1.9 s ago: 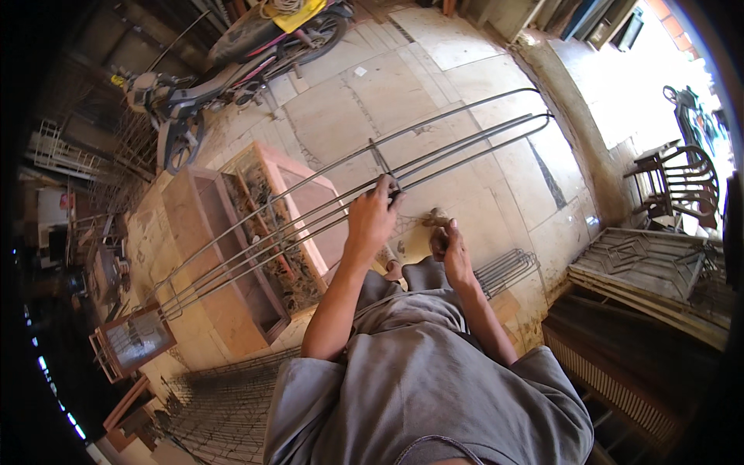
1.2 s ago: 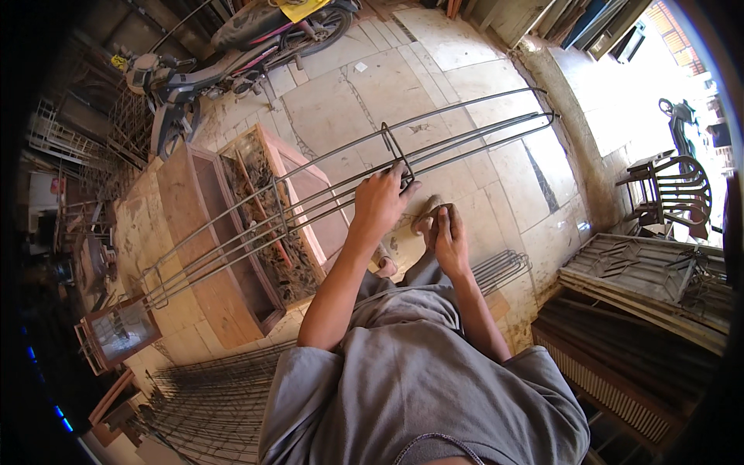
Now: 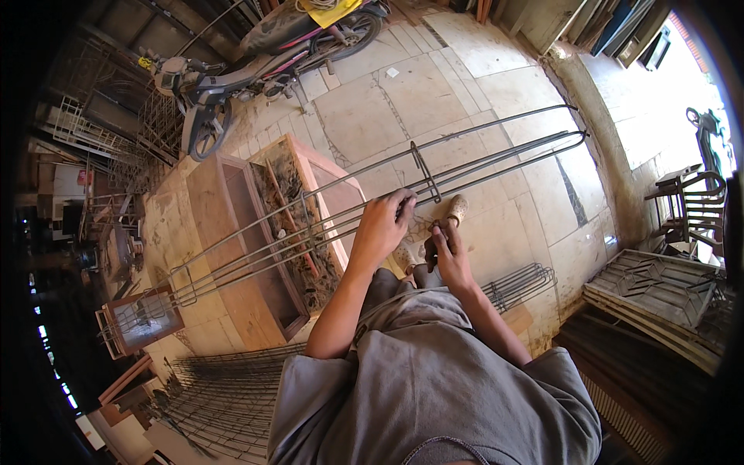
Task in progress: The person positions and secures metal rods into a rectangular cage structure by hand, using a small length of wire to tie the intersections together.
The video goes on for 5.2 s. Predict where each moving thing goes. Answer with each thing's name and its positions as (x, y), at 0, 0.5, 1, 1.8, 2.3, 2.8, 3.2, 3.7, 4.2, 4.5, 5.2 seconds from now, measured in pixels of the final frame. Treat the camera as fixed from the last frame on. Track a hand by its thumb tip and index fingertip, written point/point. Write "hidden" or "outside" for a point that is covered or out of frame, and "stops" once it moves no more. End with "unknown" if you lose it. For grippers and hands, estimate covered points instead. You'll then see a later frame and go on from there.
long steel rod cage: (355, 202) (352, 204) (356, 207) (353, 205) (354, 204) (356, 206) (355, 202) (360, 206) (362, 203) (357, 203) (382, 203)
left hand: (415, 201)/(411, 199) (427, 200)/(420, 198) (436, 200)/(434, 198) (437, 203)/(432, 199) (443, 211)/(436, 200) (447, 206)/(436, 203) (446, 203)/(430, 206) (447, 202)/(427, 208) (443, 197)/(424, 202) (444, 192)/(425, 198) (435, 190)/(419, 195)
right hand: (435, 229)/(430, 229) (436, 214)/(428, 216) (443, 218)/(444, 214) (442, 214)/(447, 212) (447, 195)/(439, 168) (450, 166)/(432, 141) (441, 172)/(421, 148) (473, 210)/(463, 201) (439, 202)/(440, 184) (440, 206)/(443, 199) (426, 207)/(435, 196)

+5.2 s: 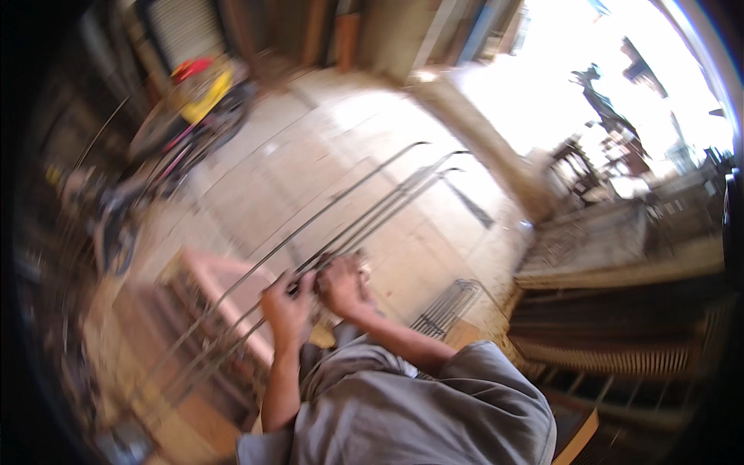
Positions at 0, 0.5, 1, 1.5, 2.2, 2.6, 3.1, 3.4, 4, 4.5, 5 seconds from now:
long steel rod cage: (273, 296) (271, 290) (269, 293) (265, 296) (258, 296) (261, 297) (260, 302) (266, 299) (254, 307) stops
left hand: (311, 273)/(301, 280) (305, 272)/(293, 284) (310, 272)/(298, 285) (309, 270)/(297, 284) (304, 271)/(294, 285) (312, 277)/(301, 286) (313, 279)/(310, 282) (315, 280)/(311, 278) (332, 282)/(320, 277) (331, 280)/(314, 279) (329, 287)/(319, 287)
right hand: (315, 284)/(319, 273) (311, 275)/(315, 268) (321, 285)/(319, 275) (322, 290)/(314, 278) (317, 290)/(312, 281) (324, 292)/(319, 283) (328, 290)/(330, 283) (338, 290)/(333, 281) (316, 262)/(307, 248) (320, 264)/(307, 256) (322, 284)/(300, 278)

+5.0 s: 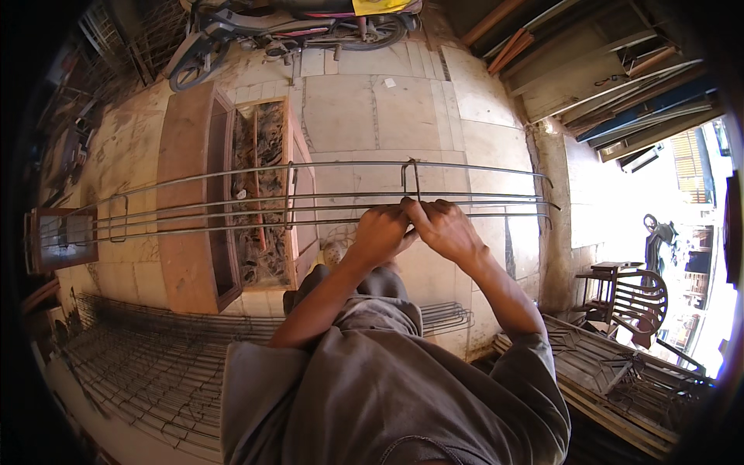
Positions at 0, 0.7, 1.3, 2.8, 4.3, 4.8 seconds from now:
rectangular steel stirrup: (410, 184) (413, 187) (410, 183) (410, 183) (401, 188) (394, 194)
left hand: (414, 228)/(406, 221) (416, 215)/(407, 220) (411, 208)/(404, 212) (414, 220)/(405, 206) (392, 226)/(399, 217) (418, 166)/(403, 165)
right hand: (419, 220)/(410, 201) (424, 221)/(424, 214) (425, 214)/(424, 207) (446, 254)/(456, 240) (545, 201)/(541, 211) (545, 201)/(541, 211)

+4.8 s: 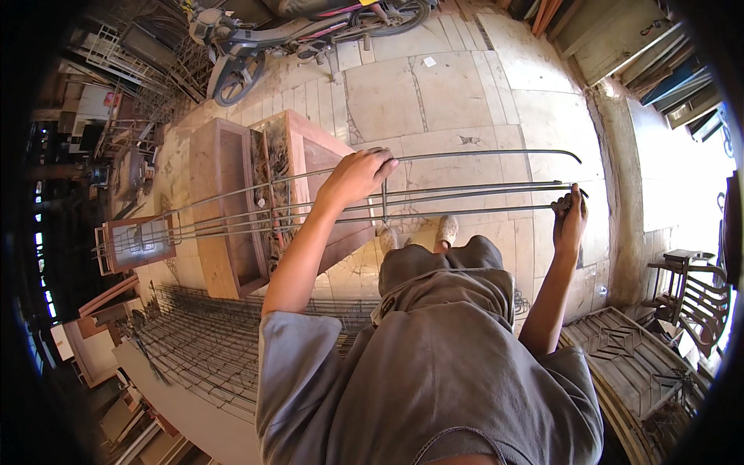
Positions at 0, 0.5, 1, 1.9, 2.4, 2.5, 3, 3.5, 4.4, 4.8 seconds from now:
long steel rod cage: (337, 195) (329, 199) (321, 195) (341, 193) (345, 191) (342, 193) stops
rectangular steel stirrup: (379, 193) (381, 188) (386, 179) (386, 179) (381, 183) (378, 183) (380, 185) (382, 182) stops
flat brown measuring stick: (271, 195) (271, 195) (271, 195) (499, 294) (539, 234) (529, 219) (471, 207) (484, 210) (485, 199) (485, 200)
left hand: (397, 162)/(389, 162) (384, 164)/(375, 141) (263, 307)/(274, 302) (376, 196)/(372, 169) (378, 158)/(378, 147) (377, 159)/(378, 148) (377, 156)/(377, 147) (377, 155)/(376, 145) (380, 215)/(378, 205) (380, 215)/(377, 206)
right hand: (576, 187)/(571, 199) (577, 206)/(555, 205) (297, 231)/(308, 224) (479, 310)/(479, 311) (514, 227)/(511, 223) (502, 215)/(497, 212) (450, 206)/(446, 204) (449, 205)/(446, 203) (448, 201)/(444, 206) (449, 200)/(435, 211)

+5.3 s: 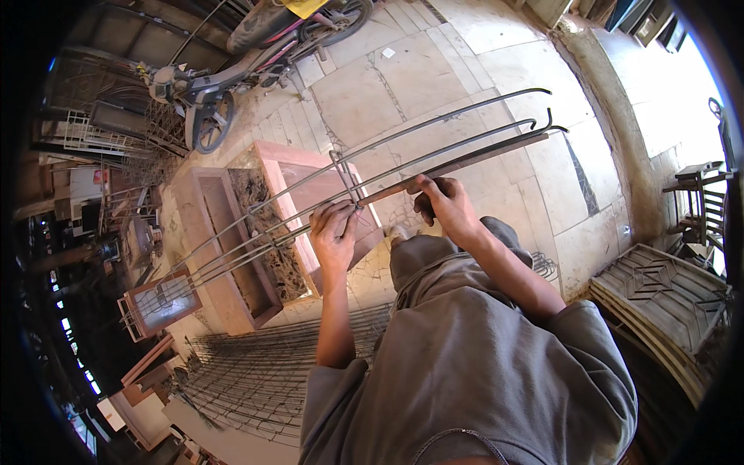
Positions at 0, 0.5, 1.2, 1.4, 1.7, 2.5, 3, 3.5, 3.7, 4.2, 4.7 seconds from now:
long steel rod cage: (325, 203) (319, 206) (336, 195) (338, 195) (335, 193) (339, 194) (331, 196) (334, 196) (333, 196) (333, 198) (339, 195)
left hand: (355, 213)/(350, 208) (351, 212)/(349, 208) (356, 215)/(351, 204) (359, 212)/(354, 202) (360, 212)/(355, 203) (357, 216)/(353, 203) (348, 137)/(338, 133) (347, 145)/(342, 140) (343, 148)/(340, 148) (335, 156)/(331, 149) (335, 163)/(330, 150)
right hand: (418, 177)/(411, 194) (420, 180)/(411, 194) (415, 181)/(410, 197) (416, 181)/(413, 200) (421, 177)/(423, 196) (524, 136)/(511, 145) (527, 135)/(519, 141) (529, 137)/(522, 138) (528, 137)/(521, 138) (528, 136)/(522, 135) (525, 137)/(517, 145)

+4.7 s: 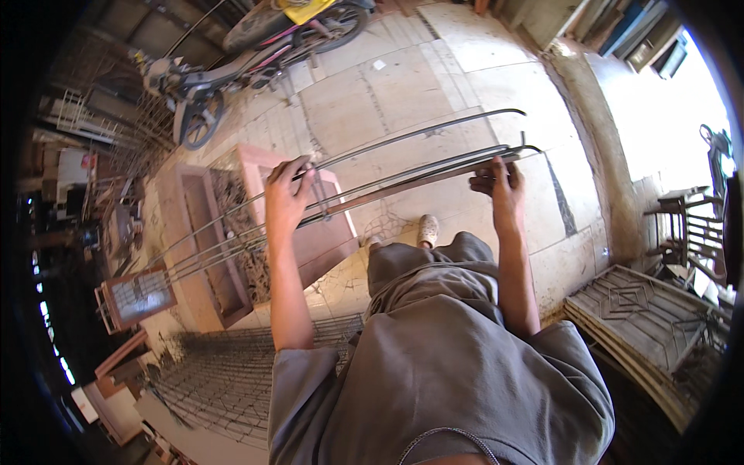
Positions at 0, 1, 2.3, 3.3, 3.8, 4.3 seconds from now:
long steel rod cage: (312, 202) (309, 203) (297, 209) (310, 204) (311, 204) (314, 199)
flat brown measuring stick: (424, 181) (429, 181) (490, 198) stops
left hand: (309, 171)/(306, 158) (327, 222)/(322, 209) (333, 222)/(331, 214) (326, 224)/(325, 217) (326, 226)/(324, 217) (472, 160)/(464, 153)
right hand: (498, 156)/(490, 164) (506, 160)/(496, 164) (533, 136)/(528, 149) (530, 147)/(524, 155) stops

